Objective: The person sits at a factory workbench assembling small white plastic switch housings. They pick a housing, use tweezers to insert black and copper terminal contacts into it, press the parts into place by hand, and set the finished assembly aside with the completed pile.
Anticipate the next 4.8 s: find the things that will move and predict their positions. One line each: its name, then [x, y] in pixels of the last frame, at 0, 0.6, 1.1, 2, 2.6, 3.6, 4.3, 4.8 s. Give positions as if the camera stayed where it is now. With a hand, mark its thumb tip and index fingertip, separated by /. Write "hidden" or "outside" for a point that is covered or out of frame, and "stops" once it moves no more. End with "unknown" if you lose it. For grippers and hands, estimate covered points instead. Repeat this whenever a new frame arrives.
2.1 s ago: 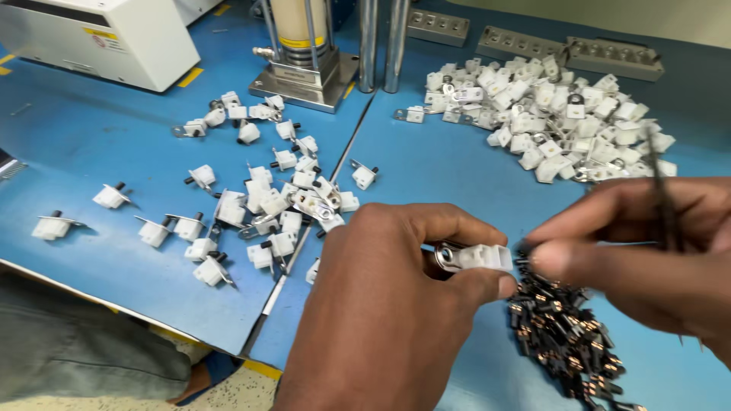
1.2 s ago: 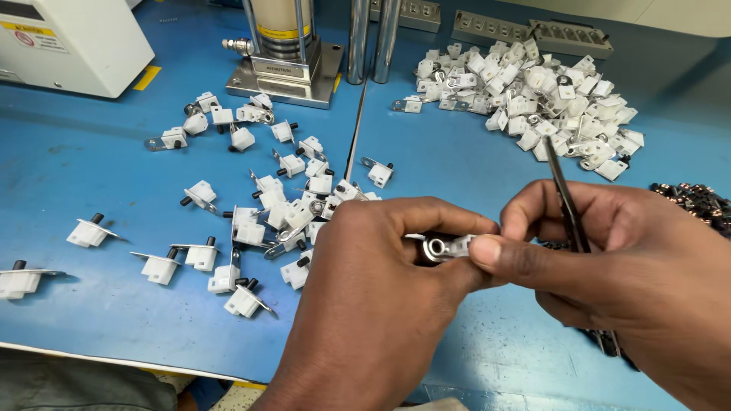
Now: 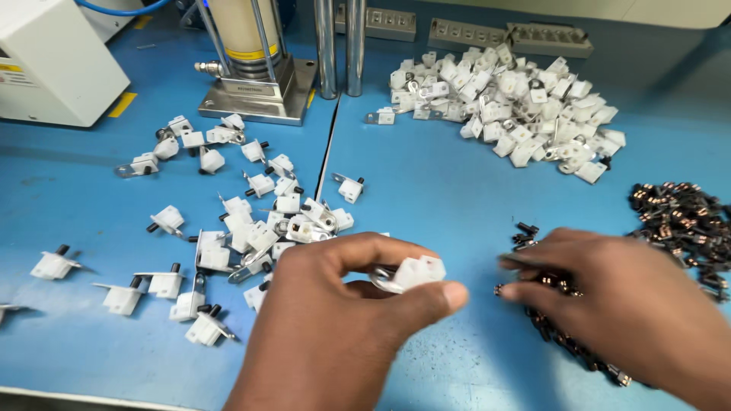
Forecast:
black tweezers: [537, 264] [669, 202] [623, 239] [566, 145] [722, 269] outside outside [724, 282]
white switch housing: [413, 274] [504, 262] [489, 304] [307, 217] [311, 226] [311, 226] [311, 226] hidden
white switch housing: hidden hidden hidden [561, 162] [531, 174] [633, 294] [634, 364] [568, 306]
black and copper contact: [501, 290] [518, 234] [501, 291] hidden hidden hidden hidden hidden
black and copper contact: hidden hidden hidden hidden hidden [712, 345] outside [679, 285]
left hand: [468, 292]/[440, 272] [536, 293]/[506, 264] [528, 329]/[496, 309] [334, 243]/[322, 232] [534, 201]/[501, 177] [686, 325]/[639, 301] [710, 389]/[672, 357] [643, 337]/[627, 299]
right hand: [535, 301]/[539, 284] [572, 237]/[560, 224] [611, 186]/[593, 182] [535, 151]/[550, 140] [647, 273]/[658, 283] outside/[717, 324] outside [641, 307]/[628, 305]

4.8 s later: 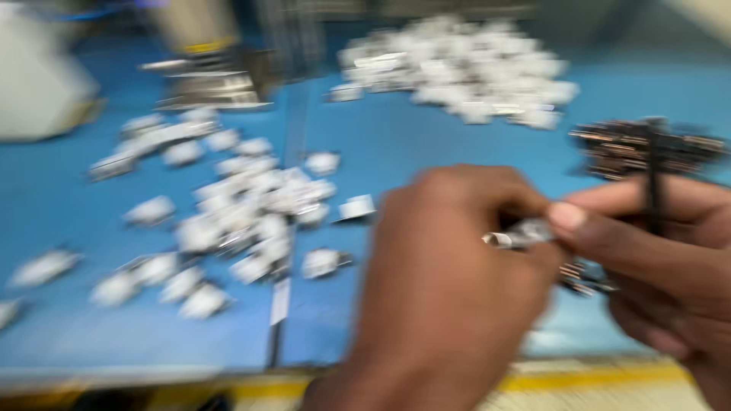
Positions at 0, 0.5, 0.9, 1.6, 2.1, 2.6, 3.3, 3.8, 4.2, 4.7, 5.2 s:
black tweezers: [654, 194] [475, 150] [598, 86] [712, 207] [699, 271] [681, 263] [642, 165] [585, 167] outside [615, 91] [414, 90]
white switch housing: [525, 234] [449, 221] [516, 167] [403, 210] hidden hidden hidden hidden hidden hidden hidden
white switch housing: hidden hidden hidden hidden [473, 106] [453, 137] [494, 201] [495, 208] [664, 161] [577, 154] [288, 202]
black and copper contact: [598, 185] [559, 168] [532, 156] hidden hidden hidden hidden hidden hidden hidden hidden
black and copper contact: hidden hidden hidden hidden hidden hidden [527, 171] [601, 163] [650, 157] hidden hidden
left hand: [569, 227]/[558, 203] [491, 242]/[459, 222] [553, 184]/[528, 173] [435, 215]/[433, 212] [483, 118]/[456, 107] [455, 147]/[437, 142] [521, 207]/[513, 199] [524, 215]/[521, 199] [706, 168]/[667, 153] [601, 180]/[575, 185] [306, 215]/[293, 199]
right hand: [591, 229]/[584, 232] [451, 176]/[438, 168] [636, 15]/[592, 24] [721, 158]/[699, 178] [642, 291]/[671, 290] [641, 288]/[647, 298] [534, 189]/[549, 198] [545, 198]/[566, 222] outside outside/[555, 28] [408, 109]/[389, 95]

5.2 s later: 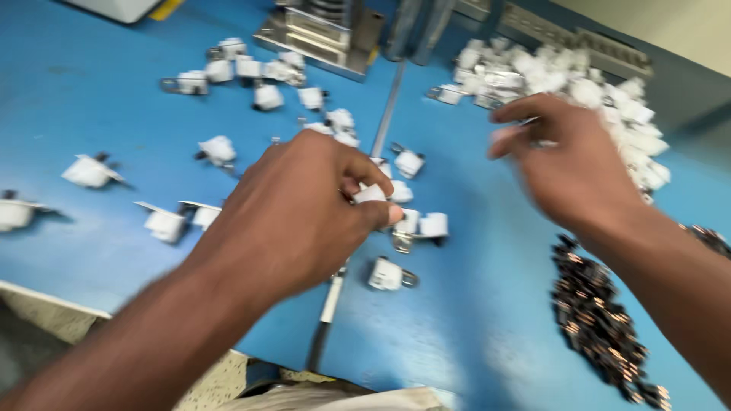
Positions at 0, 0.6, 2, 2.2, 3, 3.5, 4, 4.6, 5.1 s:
black tweezers: [531, 123] [546, 280] [661, 265] [681, 259] [665, 274] [594, 296] [686, 279] [695, 315] outside
white switch housing: hidden [489, 273] [531, 261] [540, 240] [630, 211] [465, 246] [568, 274] [602, 315] [603, 294]
black and copper contact: hidden hidden [549, 260] [556, 242] [560, 246] stops
black and copper contact: hidden hidden hidden hidden hidden [530, 291] [545, 274] [579, 282] [628, 295]
left hand: [389, 218]/[373, 192] [522, 225]/[509, 256] [559, 296]/[552, 264] [578, 274]/[560, 240] [626, 204]/[643, 198] [492, 274]/[471, 253] [584, 294]/[585, 251] [669, 358]/[647, 326] [651, 337]/[620, 296]
right hand: [516, 141]/[499, 117] [523, 260]/[520, 229] [606, 268]/[596, 274] [688, 259]/[638, 255] [650, 242]/[594, 242] [559, 313]/[564, 299] [591, 295]/[600, 291] [639, 302]/[612, 307] outside

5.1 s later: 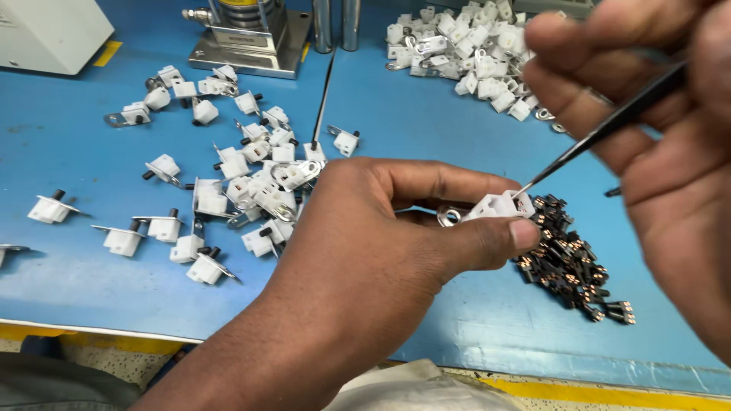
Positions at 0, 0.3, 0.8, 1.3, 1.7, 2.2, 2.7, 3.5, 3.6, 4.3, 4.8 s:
black tweezers: [623, 118] [579, 112] [499, 82] [381, 49] [548, 171] outside [510, 162] outside outside outside [729, 169]
white switch housing: [497, 209] [469, 186] [422, 172] hidden hidden hidden hidden hidden hidden hidden hidden
white switch housing: hidden hidden hidden hidden [439, 223] [567, 268] [482, 238] [585, 239] [615, 240] [578, 267] [480, 187]
black and copper contact: [517, 203] [489, 181] hidden hidden hidden hidden hidden hidden hidden hidden hidden
black and copper contact: hidden hidden hidden hidden hidden hidden hidden [665, 216] [694, 226] [603, 270] [498, 184]
left hand: [529, 232]/[522, 209] [495, 214]/[485, 198] [441, 174]/[434, 179] [345, 105]/[334, 88] [408, 250]/[390, 246] [589, 285]/[539, 278] [502, 249]/[472, 260] [593, 261]/[570, 237] [633, 263]/[609, 243] [604, 294]/[578, 260] [502, 211]/[491, 201]
right hand: outside/[620, 52] [672, 19]/[554, 55] [528, 9]/[499, 15] [417, 58]/[408, 51] [508, 201]/[497, 180] outside/[723, 266] [510, 194]/[518, 181] [684, 236]/[655, 231] [717, 242]/[685, 236] [718, 181]/[704, 209] [689, 113]/[674, 130]

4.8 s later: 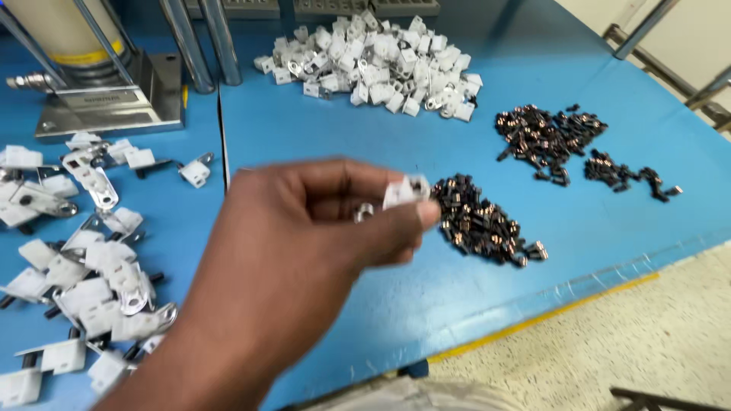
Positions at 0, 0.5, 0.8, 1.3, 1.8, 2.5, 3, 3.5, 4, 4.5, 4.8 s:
black tweezers: [566, 129] [527, 123] [558, 123] [475, 157] [565, 160] [602, 152] [574, 96] [537, 90] [446, 93] [403, 83] [405, 80]
white switch housing: [403, 193] [428, 174] [429, 205] hidden hidden hidden hidden hidden hidden hidden hidden
white switch housing: hidden hidden hidden hidden [291, 99] [454, 235] [444, 183] [499, 176] [405, 165] [382, 136] [384, 127]
black and copper contact: [417, 186] [449, 170] hidden hidden hidden hidden hidden hidden hidden hidden hidden
black and copper contact: hidden hidden hidden [452, 186] [497, 180] [474, 194] [479, 183] [484, 172] [402, 161] [381, 132] [384, 124]
left hand: [428, 210]/[415, 201] [467, 196]/[454, 175] [433, 232]/[419, 236] [319, 163]/[290, 143] [303, 117]/[259, 88] [465, 248]/[466, 207] [473, 209]/[453, 188] [541, 186]/[484, 197] [465, 184]/[393, 200] [436, 150]/[370, 163] [427, 145]/[370, 158]
right hand: [530, 94]/[524, 106] [548, 84]/[506, 99] [521, 165]/[513, 148] [462, 191]/[463, 189] [512, 184]/[516, 192] [482, 221]/[493, 218] [481, 170]/[483, 145] [575, 25]/[504, 36] outside/[386, 52] [392, 48]/[384, 71] [354, 35]/[349, 58]

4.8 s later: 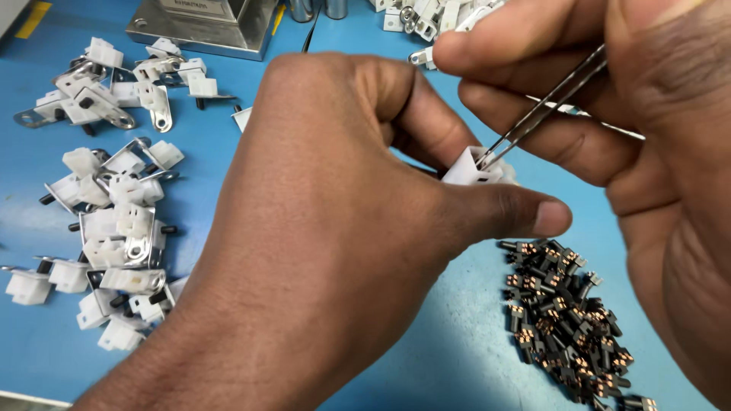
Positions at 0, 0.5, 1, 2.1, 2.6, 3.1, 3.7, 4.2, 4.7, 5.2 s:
black tweezers: [554, 100] [526, 55] [455, 29] [575, 161] [564, 187] hidden [594, 112] [390, 7] [523, 222] outside
white switch housing: [477, 169] [397, 180] [254, 194] [251, 183] [251, 183] [251, 183] [251, 183] [251, 183] [251, 183] hidden
white switch housing: [427, 57] [437, 56] [445, 54] [465, 286] [395, 262] [408, 274] [428, 250] hidden hidden hidden
white switch housing: hidden hidden [363, 41] [363, 41] [363, 41] [363, 41] [363, 41] [348, 48] [512, 341] [504, 347]
black and copper contact: hidden hidden hidden [504, 212] [485, 230] [435, 276] hidden hidden hidden hidden
left hand: [539, 222]/[435, 206] [453, 213]/[390, 205] [279, 219]/[258, 199] [502, 347]/[466, 291] [424, 317]/[424, 263] [429, 343]/[420, 287] [453, 275]/[429, 257] [340, 152]/[328, 138] [530, 341]/[510, 310] [529, 338]/[487, 322]
right hand: outside/[470, 30] [492, 41]/[491, 27] [454, 76]/[459, 44] [518, 216]/[529, 205] [452, 237]/[469, 241] unknown

